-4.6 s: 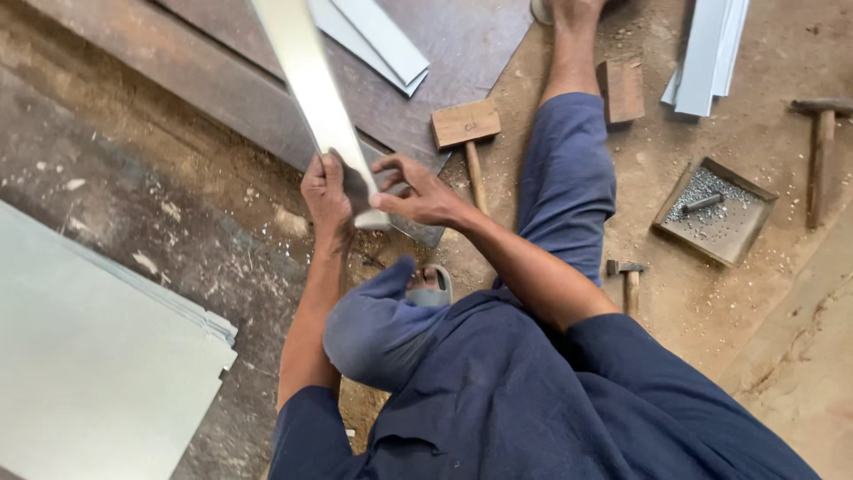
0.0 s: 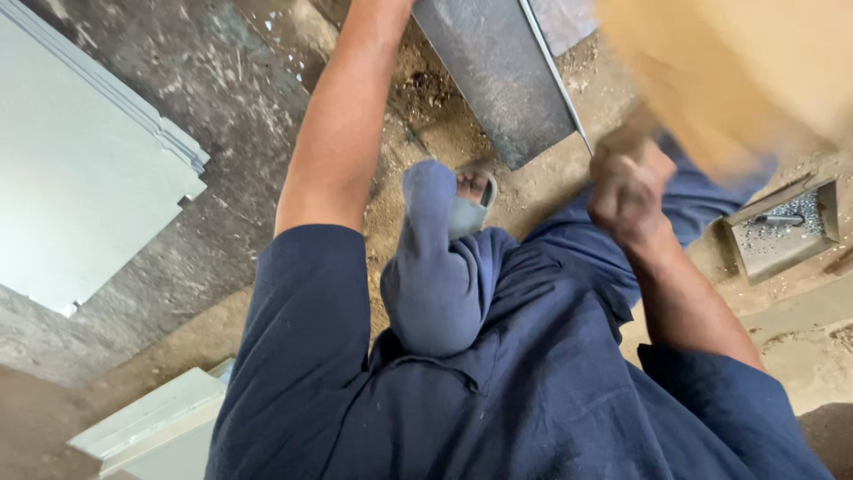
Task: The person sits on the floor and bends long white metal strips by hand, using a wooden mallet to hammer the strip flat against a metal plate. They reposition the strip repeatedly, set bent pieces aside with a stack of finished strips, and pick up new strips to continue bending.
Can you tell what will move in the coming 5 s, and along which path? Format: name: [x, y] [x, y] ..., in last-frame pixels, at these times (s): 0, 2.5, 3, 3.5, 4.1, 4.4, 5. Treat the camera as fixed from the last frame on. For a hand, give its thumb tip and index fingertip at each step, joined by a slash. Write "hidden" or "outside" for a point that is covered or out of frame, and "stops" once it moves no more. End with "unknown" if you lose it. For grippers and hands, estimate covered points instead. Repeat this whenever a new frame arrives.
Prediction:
wooden mallet: [726, 80] outside outside [561, 1] outside outside outside
right hand: [617, 147]/[613, 166] [610, 88]/[613, 123] [618, 100]/[618, 136] [597, 117]/[617, 142] outside outside outside

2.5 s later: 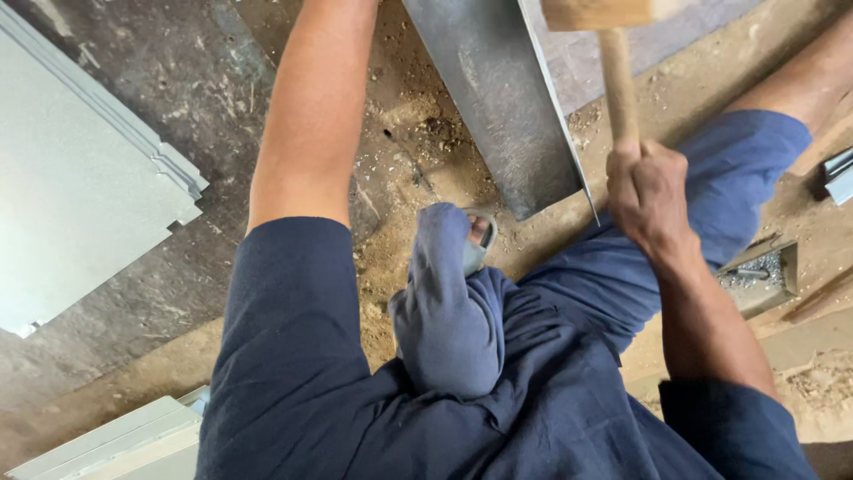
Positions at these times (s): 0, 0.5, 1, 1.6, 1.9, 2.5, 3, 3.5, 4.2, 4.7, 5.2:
wooden mallet: [610, 33] [588, 64] [571, 66] outside outside outside outside outside outside outside outside
long white metal strip: hidden hidden [535, 46] [525, 14] outside outside outside outside outside outside outside
right hand: [614, 155]/[614, 186] [623, 169]/[619, 199] [597, 175]/[613, 199] [621, 45]/[610, 75] [611, 9]/[600, 57] outside/[591, 11] outside/[571, 5] outside outside outside outside

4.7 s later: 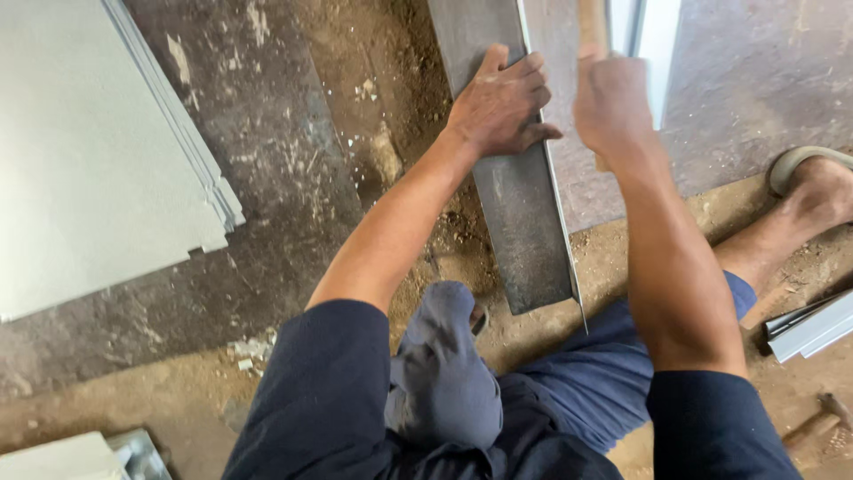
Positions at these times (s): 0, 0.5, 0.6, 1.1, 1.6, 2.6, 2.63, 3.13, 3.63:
wooden mallet: [593, 29] [570, 74] [574, 68] [625, 120] [597, 155] [579, 163] [578, 168] [640, 242] [597, 231]
long white metal strip: [542, 120] [545, 141] [545, 138] [541, 149] [543, 175] [550, 191] [550, 195] [546, 204] [545, 200]
thin metal rod: [582, 315] [583, 318] [584, 320] [577, 320] [577, 322] [577, 321] [577, 323] [561, 287] [569, 316]
left hand: [559, 142]/[536, 104] [560, 137]/[536, 101] [557, 139]/[536, 106] [563, 206]/[547, 196] [561, 202]/[548, 194] [558, 205]/[549, 195] [559, 206]/[550, 196] [559, 257]/[555, 248] [559, 261]/[557, 250]
right hand: [595, 60]/[590, 104] [580, 120]/[591, 157] [576, 120]/[590, 155] [615, 153]/[597, 182] [602, 193]/[601, 224] [582, 223]/[590, 250] [580, 220]/[590, 248] [604, 270]/[596, 281] [590, 286]/[588, 297]

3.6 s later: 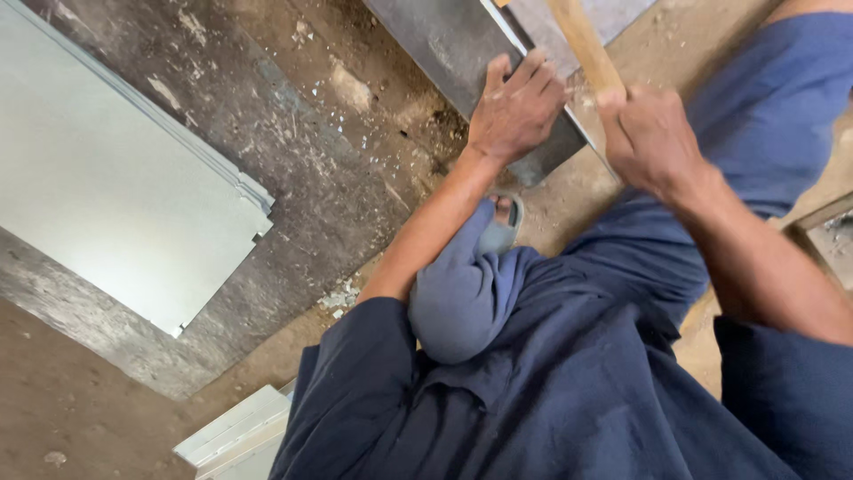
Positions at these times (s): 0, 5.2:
wooden mallet: [580, 37] [601, 113]
long white metal strip: [517, 37] [514, 57]
left hand: [564, 100]/[557, 89] [484, 4]/[474, 1]
right hand: [596, 109]/[604, 124] [618, 211]/[626, 230]

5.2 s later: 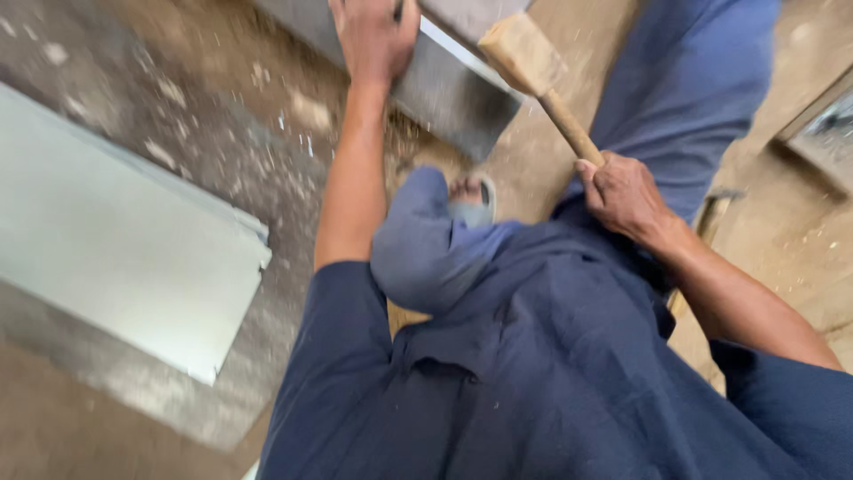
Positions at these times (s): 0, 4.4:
wooden mallet: [533, 73] [428, 42]
right hand: [575, 162]/[591, 180] [504, 92]/[531, 109]

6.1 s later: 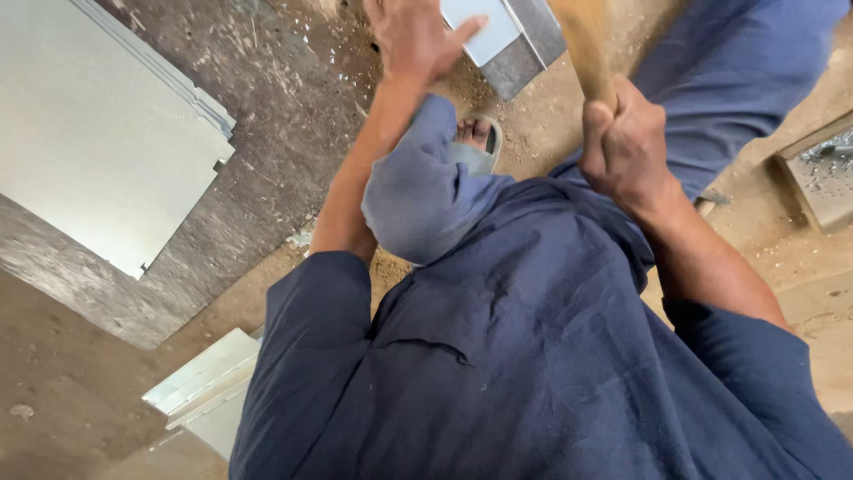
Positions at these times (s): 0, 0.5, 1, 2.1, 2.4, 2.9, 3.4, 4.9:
wooden mallet: [584, 37] [568, 58] [587, 45] outside stops
long white metal strip: hidden hidden hidden outside outside [507, 58] outside outside
right hand: [591, 91]/[591, 93] [590, 128]/[606, 144] [598, 117]/[604, 126] [463, 76]/[502, 53] [578, 116]/[608, 66] [693, 148]/[699, 133] outside [611, 66]/[614, 94]

